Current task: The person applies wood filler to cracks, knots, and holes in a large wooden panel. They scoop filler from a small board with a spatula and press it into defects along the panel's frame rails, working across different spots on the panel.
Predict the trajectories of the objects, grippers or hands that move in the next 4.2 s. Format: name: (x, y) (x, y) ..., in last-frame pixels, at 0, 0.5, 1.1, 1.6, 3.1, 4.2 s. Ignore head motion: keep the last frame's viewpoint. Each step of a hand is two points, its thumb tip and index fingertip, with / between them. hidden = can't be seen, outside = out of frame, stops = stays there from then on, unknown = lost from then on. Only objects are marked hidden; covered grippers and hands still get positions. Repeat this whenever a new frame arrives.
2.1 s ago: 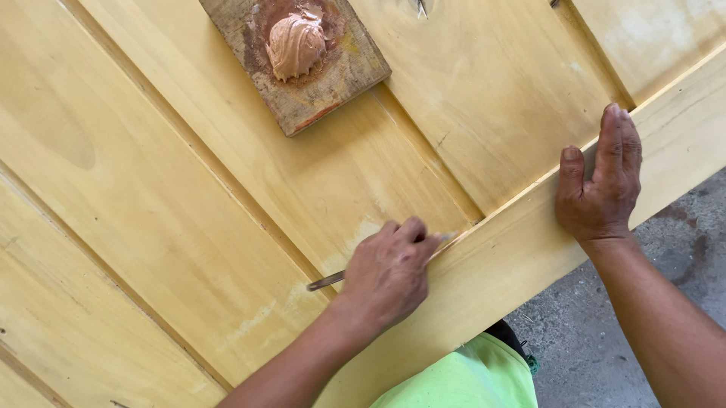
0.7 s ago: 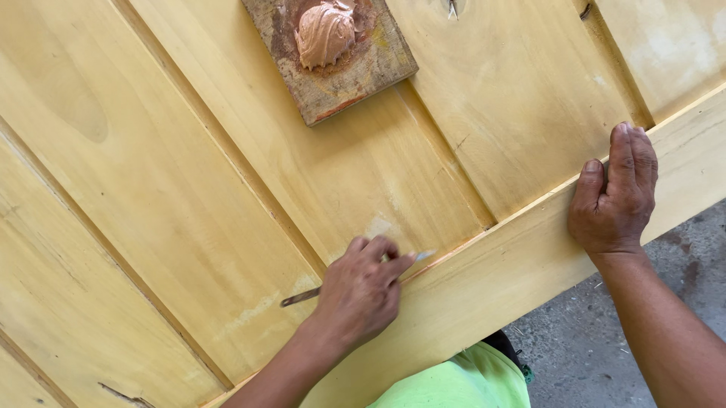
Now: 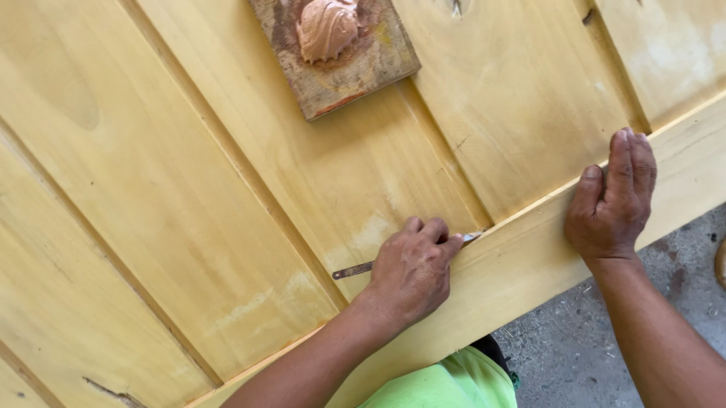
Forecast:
thin metal spatula: (407, 255) (394, 251) (486, 206) (467, 213) (419, 29) (596, 118)
left hand: (440, 262)/(454, 245) (383, 268)/(388, 242) (338, 320)/(302, 314) (330, 318)/(299, 307) (327, 316)/(293, 303) (316, 322)/(280, 312)
right hand: (593, 165)/(617, 131) (406, 290)/(405, 243) (460, 238)/(434, 247) (435, 243)/(414, 248) (369, 51)/(349, 50) (572, 150)/(543, 180)

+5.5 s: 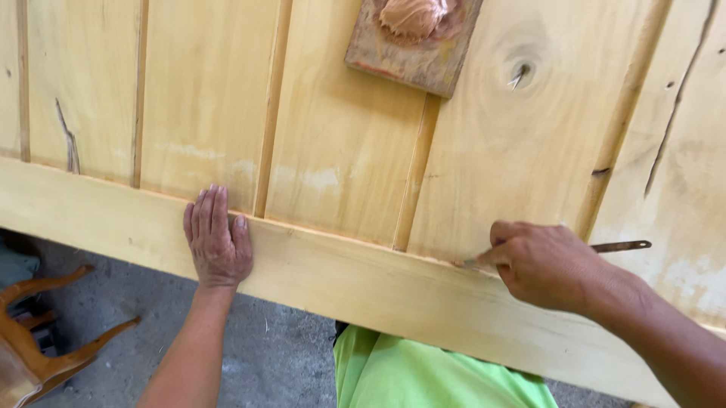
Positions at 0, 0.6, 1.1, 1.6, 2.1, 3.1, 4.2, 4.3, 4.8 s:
thin metal spatula: (554, 254) (517, 255) (512, 252) (555, 266) (541, 265) (588, 290) (618, 280) (643, 270) (567, 271)
right hand: (498, 264)/(471, 265) (476, 258)/(445, 261) (464, 258)/(434, 261) (513, 277)/(480, 273) (493, 272)/(456, 270) (545, 296)/(510, 278) (559, 283)/(521, 285) (557, 276)/(522, 281) (520, 277)/(488, 271)

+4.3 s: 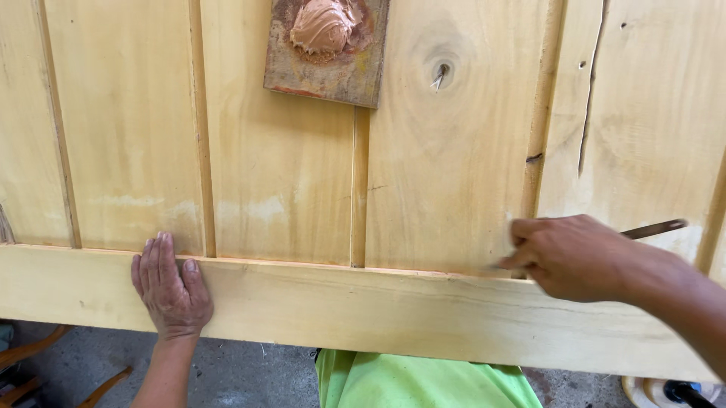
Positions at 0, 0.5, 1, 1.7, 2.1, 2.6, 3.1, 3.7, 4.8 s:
thin metal spatula: (590, 245) (524, 255) (494, 255) (490, 258) (482, 263) (581, 276) (406, 114) (409, 111) (390, 257)
left hand: (191, 261)/(167, 236) (191, 263)/(169, 237) (189, 262)/(168, 237) (190, 262)/(169, 236) (191, 260)/(171, 234) (198, 260)/(178, 233) (216, 256)/(191, 233) (227, 259)/(205, 239) (419, 270)/(435, 268)
right hand: (512, 263)/(483, 272) (481, 268)/(452, 266) (460, 267)/(427, 265) (448, 272)/(419, 270) (435, 269)/(409, 259) (540, 272)/(522, 276) (364, 95)/(352, 76) (368, 92)/(359, 74) (596, 278)/(668, 280)

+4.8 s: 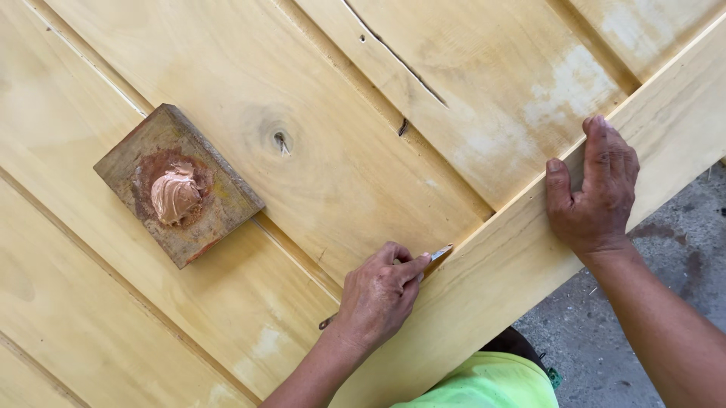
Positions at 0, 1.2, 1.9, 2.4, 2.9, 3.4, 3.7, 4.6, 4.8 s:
thin metal spatula: (386, 287) (388, 269) (387, 274) (405, 269) (407, 268) (384, 294) (406, 265) (345, 209) (239, 162)
left hand: (416, 276)/(428, 261) (419, 259)/(435, 248) (432, 268)/(450, 258) (442, 259)/(455, 253) (449, 258)/(462, 245) (421, 286)/(433, 265) (438, 258)/(452, 238) (216, 271)/(189, 258) (154, 197)/(141, 201)
right hand: (548, 153)/(597, 104) (557, 144)/(593, 99) (559, 146)/(609, 90) (557, 146)/(604, 93) (557, 145)/(597, 93) (560, 148)/(591, 101) (562, 148)/(592, 97) (348, 218)/(335, 213) (221, 170)/(214, 160)

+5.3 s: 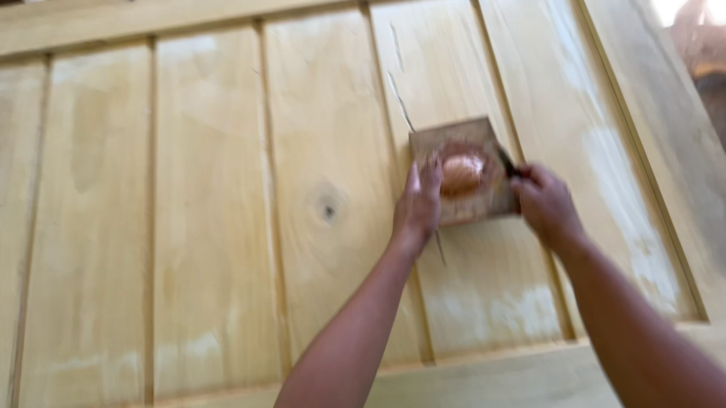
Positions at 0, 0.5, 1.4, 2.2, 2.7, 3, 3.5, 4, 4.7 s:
thin metal spatula: (516, 175) (519, 213) (488, 227) (537, 315) (544, 296) (538, 303) (531, 311) (512, 314) (498, 328)
left hand: (439, 151)/(411, 152) (290, 376)/(235, 373) (296, 386)/(244, 380) stops
right hand: (505, 166)/(496, 161) (509, 212)/(493, 196) (499, 238)/(482, 226) (524, 329)/(499, 348) (510, 330)/(491, 346) (504, 333)/(478, 349) (500, 336)/(476, 349) (480, 335)/(453, 344) (468, 342)/(442, 355)

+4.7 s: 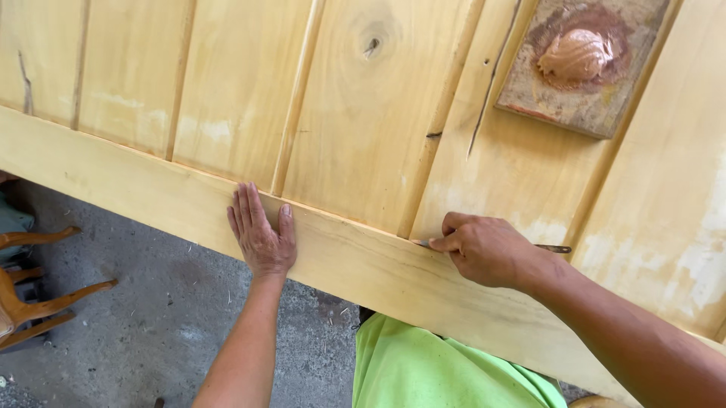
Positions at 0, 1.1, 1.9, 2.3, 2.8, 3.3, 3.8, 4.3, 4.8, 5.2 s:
thin metal spatula: (493, 246) (587, 269) (600, 290) (608, 280) (548, 252) (597, 272) (626, 257) (525, 251) (493, 247) (583, 270)
right hand: (456, 243)/(425, 243) (541, 276)/(509, 259) (557, 278)/(545, 271) (560, 271)/(532, 256) (518, 258)/(474, 262) (558, 274)/(514, 264) (553, 264)/(522, 274) (490, 255)/(463, 251) (458, 252)/(433, 248) (519, 269)/(491, 257)

